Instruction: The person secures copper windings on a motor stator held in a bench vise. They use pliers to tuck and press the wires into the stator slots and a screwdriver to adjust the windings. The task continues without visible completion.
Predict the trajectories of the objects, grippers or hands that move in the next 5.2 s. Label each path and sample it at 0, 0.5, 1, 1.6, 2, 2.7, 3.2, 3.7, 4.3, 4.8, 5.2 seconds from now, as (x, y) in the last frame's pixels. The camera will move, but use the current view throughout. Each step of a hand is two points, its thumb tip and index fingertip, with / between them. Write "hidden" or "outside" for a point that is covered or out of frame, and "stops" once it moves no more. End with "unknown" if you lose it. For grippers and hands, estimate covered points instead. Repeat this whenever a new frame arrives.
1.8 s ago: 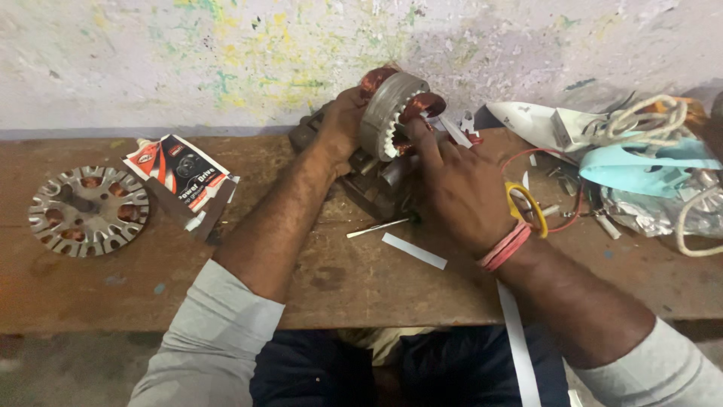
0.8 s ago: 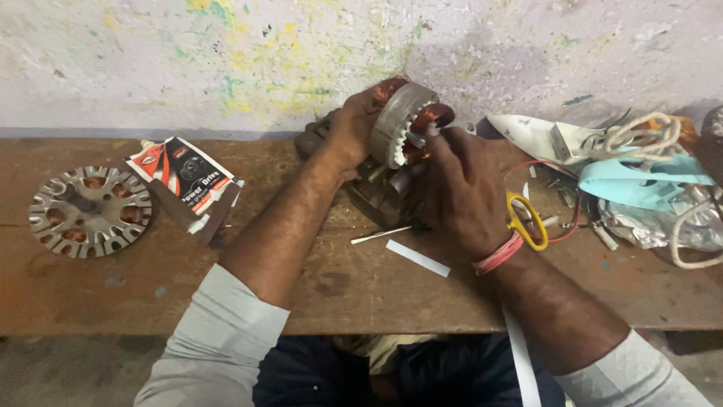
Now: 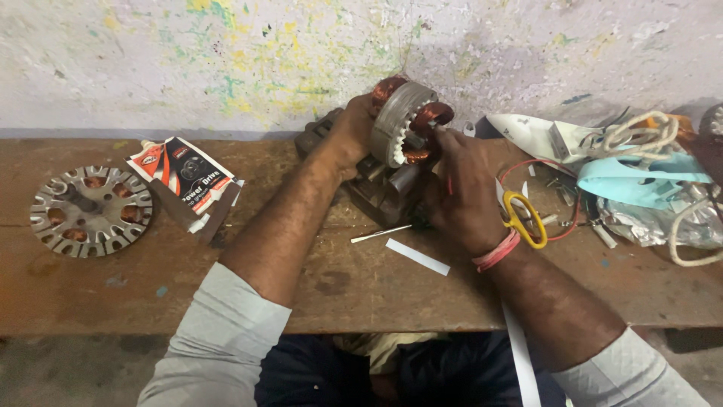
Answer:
left hand: (397, 123)/(410, 115) (393, 106)/(413, 108) (402, 113)/(416, 102) (397, 121)/(408, 108) (390, 120)/(407, 109) (388, 117)/(400, 114) (383, 113)/(397, 106) (397, 128)/(404, 95) (405, 126)/(422, 104) (403, 130)/(412, 99) (395, 120)/(406, 91)
right hand: (435, 179)/(438, 127) (432, 178)/(428, 136) (430, 178)/(431, 136) (425, 184)/(434, 143) (446, 162)/(461, 131) (420, 144)/(419, 86) (409, 141)/(418, 79) (411, 126)/(419, 80) (436, 145)/(431, 85) (434, 141)/(426, 77) (437, 174)/(429, 108)

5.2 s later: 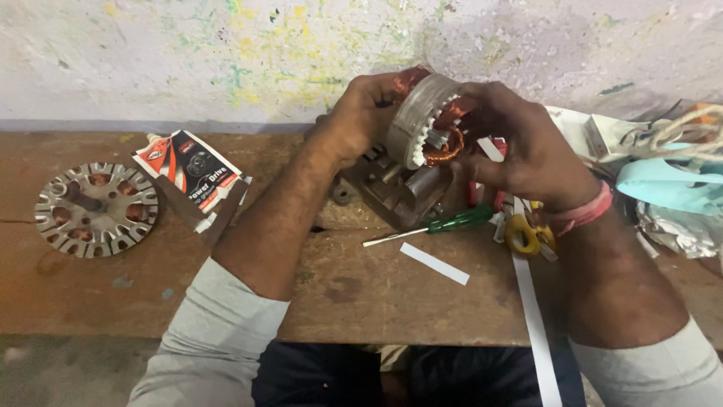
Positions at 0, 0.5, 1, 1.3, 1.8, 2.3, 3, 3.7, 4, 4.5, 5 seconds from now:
green-handled screwdriver: (429, 228) (429, 227) (517, 165) (501, 148) (679, 79) (631, 133) (534, 242) (516, 179) (510, 171) (478, 178) (519, 175)
left hand: (415, 109)/(428, 77) (417, 103)/(428, 89) (416, 114)/(434, 88) (419, 108)/(429, 97) (415, 102)/(427, 93) (411, 108)/(426, 101) (414, 108)/(426, 103) (413, 103)/(429, 99) (413, 106)/(422, 101) (410, 104)/(425, 102) (400, 99)/(421, 102)
right hand: (460, 170)/(455, 96) (465, 235)/(447, 216) (556, 155)/(547, 140) (509, 136)/(519, 115) (666, 79)/(646, 77) outside/(716, 85) (502, 171)/(507, 178) (470, 143)/(488, 143) (464, 142)/(479, 142) (451, 153)/(456, 147) (475, 150)/(488, 148)

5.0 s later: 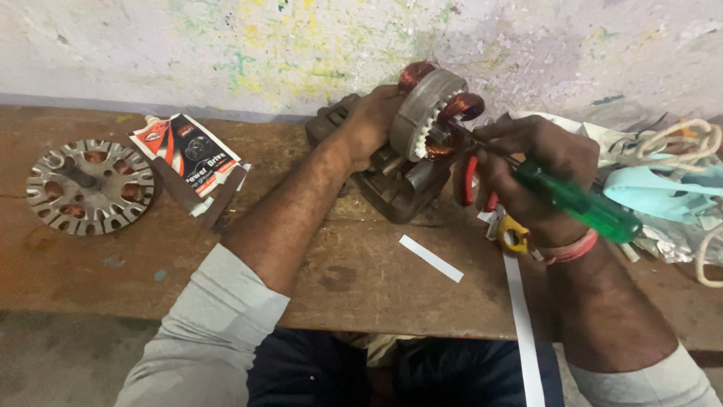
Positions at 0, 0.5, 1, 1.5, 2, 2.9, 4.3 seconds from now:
green-handled screwdriver: (529, 173) (517, 213) (493, 233) (484, 234) (506, 205) (507, 193) (522, 192)
left hand: (407, 98)/(426, 103) (413, 99)/(430, 101) (416, 99)/(436, 110) (418, 97)/(438, 107) (418, 97)/(436, 104) (423, 109)/(433, 100) (414, 110)/(431, 81)
right hand: (481, 149)/(495, 148) (471, 171)/(479, 181) (458, 187)/(461, 186) (457, 198)/(460, 187) (457, 168)/(462, 160) (467, 158)/(478, 158) (487, 157)/(495, 156)

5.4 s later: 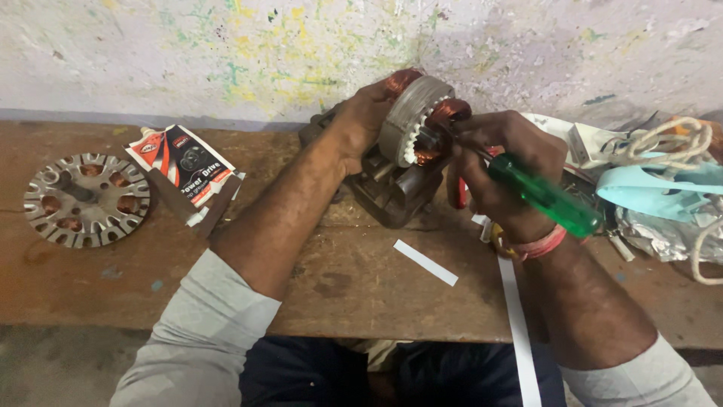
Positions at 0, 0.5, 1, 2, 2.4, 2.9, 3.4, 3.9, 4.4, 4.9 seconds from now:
green-handled screwdriver: (505, 170) (513, 164) (515, 165) (498, 177) (528, 180) (532, 186) (484, 211) (480, 210) (551, 88) (489, 200)
left hand: (411, 99)/(426, 89) (415, 98)/(425, 86) (414, 103)/(425, 93) (413, 112)/(427, 100) (407, 110)/(427, 94) (398, 109)/(419, 96) (402, 108)/(421, 93) (411, 99)/(427, 93) (404, 103)/(420, 92) (410, 102)/(424, 88)
right hand: (460, 142)/(467, 136) (466, 137)/(474, 136) (464, 141)/(475, 138) (460, 150)/(463, 145) (479, 157)/(488, 158) (480, 156)/(490, 157) (441, 171)/(446, 170) (441, 165)/(445, 164) (540, 133)/(538, 128) (490, 145)/(499, 135)

